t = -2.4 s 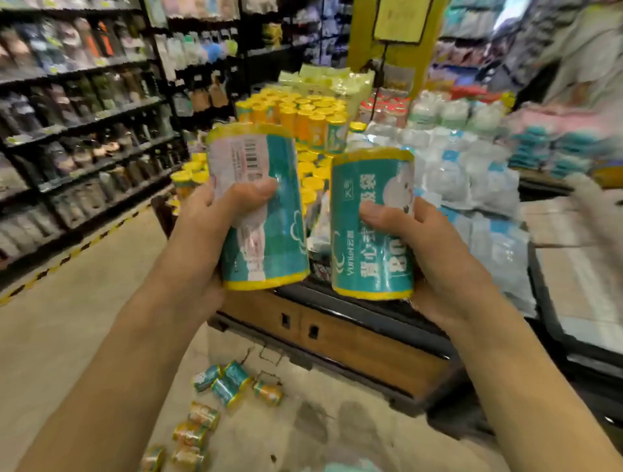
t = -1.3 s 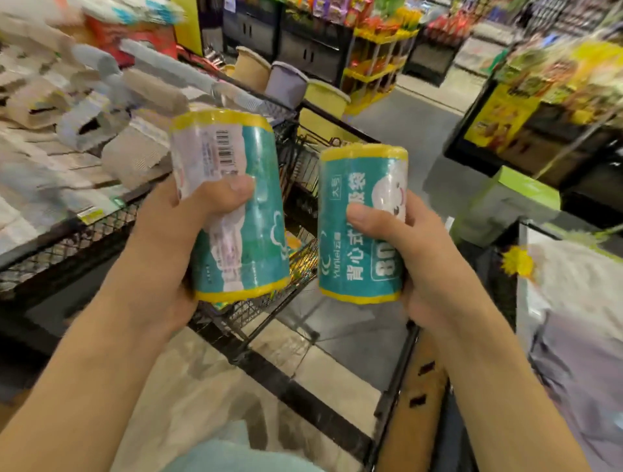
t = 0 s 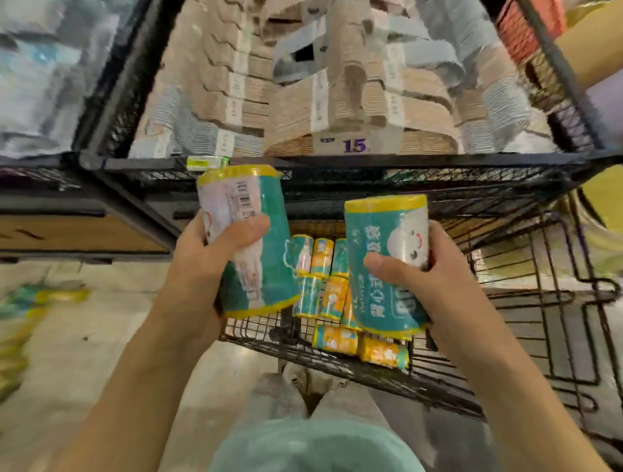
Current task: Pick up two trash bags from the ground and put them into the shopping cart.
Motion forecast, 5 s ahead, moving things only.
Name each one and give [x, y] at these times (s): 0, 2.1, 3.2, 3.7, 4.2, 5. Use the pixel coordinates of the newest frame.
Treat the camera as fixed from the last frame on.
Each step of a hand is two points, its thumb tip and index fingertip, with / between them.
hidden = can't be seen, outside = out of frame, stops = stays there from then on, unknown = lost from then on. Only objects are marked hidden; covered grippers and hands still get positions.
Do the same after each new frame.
teal trash bag roll: [249, 240] [245, 283] [288, 291] [288, 288] [291, 290] [293, 292]
teal trash bag roll: [388, 265] [278, 333] [286, 332] stops
left hand: [269, 231]/[261, 202] [256, 279]/[247, 263] [303, 294]/[279, 276] [304, 290]/[276, 278] [300, 285]/[276, 274] [308, 296]/[301, 270]
right hand: [360, 267]/[384, 229] [280, 342]/[277, 311] [323, 317]/[327, 294] [334, 318]/[340, 294] [333, 318]/[339, 294] [329, 306]/[339, 278]

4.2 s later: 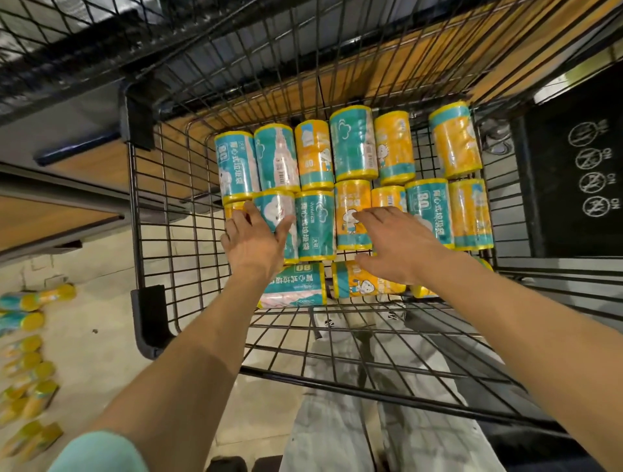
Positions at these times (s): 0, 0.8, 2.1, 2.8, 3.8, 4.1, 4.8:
left hand: [287, 213]/[246, 205] [301, 229]/[278, 187] unknown
right hand: [356, 253]/[356, 208] [343, 240]/[349, 180] unknown

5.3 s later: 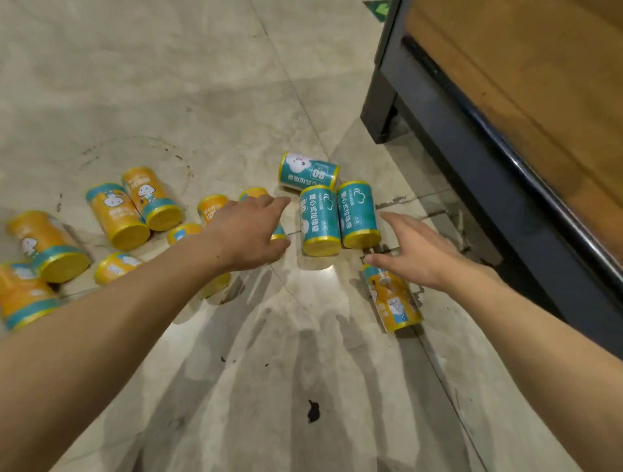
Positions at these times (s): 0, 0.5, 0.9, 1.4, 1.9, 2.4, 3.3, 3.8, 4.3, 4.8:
orange trash bag roll: [391, 296] [388, 292] [386, 288] [390, 256] [396, 262] [400, 236] hidden hidden hidden hidden
teal trash bag roll: [319, 221] [319, 221] [319, 221] [320, 218] [317, 220] [309, 186] hidden hidden hidden hidden
left hand: [289, 238]/[286, 194] [305, 240]/[298, 196] [301, 239]/[293, 198] [341, 215]/[309, 203] [340, 213]/[305, 209] [331, 191]/[300, 151] unknown
right hand: [364, 256]/[378, 207] [364, 279]/[401, 257] [363, 278]/[393, 273] [374, 238]/[383, 234] [386, 242]/[390, 239] [383, 211]/[389, 211] unknown

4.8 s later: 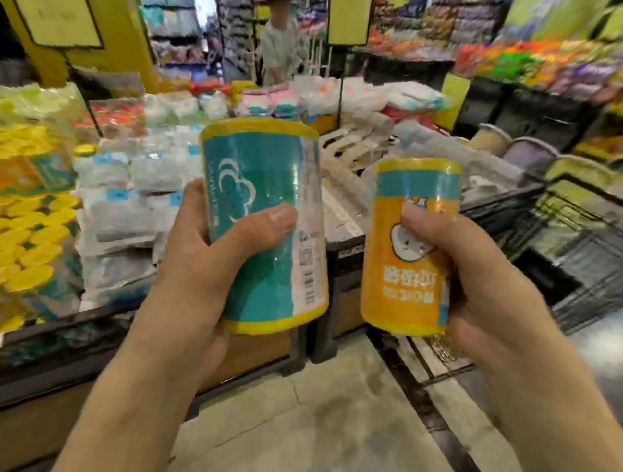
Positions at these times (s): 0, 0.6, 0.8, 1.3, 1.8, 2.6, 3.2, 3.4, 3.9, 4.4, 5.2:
orange trash bag roll: [411, 246] outside outside outside outside [545, 232] [491, 274] [482, 280] [476, 285] stops
teal trash bag roll: [267, 225] outside outside outside outside [529, 220] [477, 262] [473, 264] [472, 263] [473, 265] [476, 268]
left hand: [279, 229]/[260, 171] outside outside outside outside/[621, 165] [538, 214]/[508, 213] [486, 257]/[461, 257] [484, 258]/[458, 260] [480, 258]/[458, 259] [482, 259]/[459, 261] [484, 263]/[464, 263]
right hand: [394, 233]/[377, 210] outside outside outside outside [548, 212]/[535, 215] [484, 262]/[484, 262] [473, 268]/[481, 269] [472, 274]/[482, 270] [477, 274]/[480, 269] [485, 267]/[486, 268]

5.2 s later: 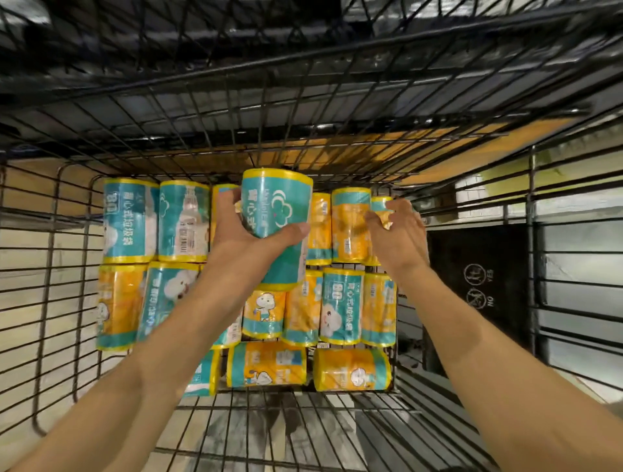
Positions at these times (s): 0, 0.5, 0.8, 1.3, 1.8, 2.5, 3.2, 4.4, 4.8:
teal trash bag roll: [275, 229] [316, 219] [314, 220] [312, 236] [312, 236] hidden hidden hidden hidden
left hand: [304, 226]/[258, 196] [342, 220]/[282, 189] [338, 216]/[282, 192] [237, 297]/[228, 207] unknown
right hand: [369, 209]/[385, 204] [388, 222]/[398, 206] [387, 241]/[398, 207] [410, 262]/[414, 161] unknown

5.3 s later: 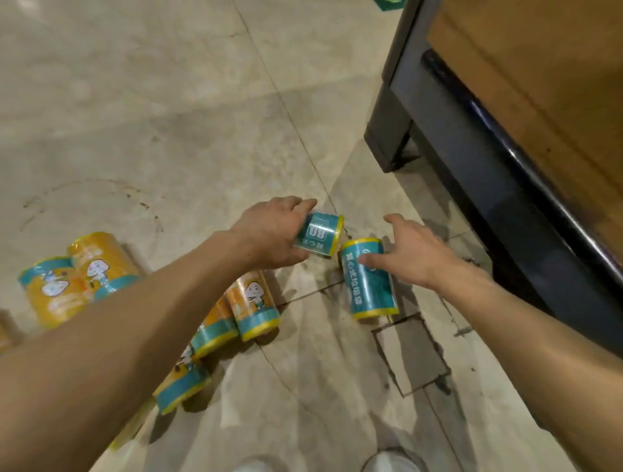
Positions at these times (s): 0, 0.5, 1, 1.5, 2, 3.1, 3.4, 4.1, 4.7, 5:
teal trash bag roll: [368, 278] [367, 278] [377, 260] outside hidden hidden hidden hidden hidden hidden
teal trash bag roll: [311, 233] [312, 230] [313, 234] outside hidden hidden hidden hidden hidden hidden
left hand: [309, 250]/[316, 194] [318, 250]/[323, 186] [308, 253]/[326, 204] outside unknown
right hand: [356, 260]/[385, 221] [344, 264]/[384, 251] [355, 247]/[385, 246] outside unknown

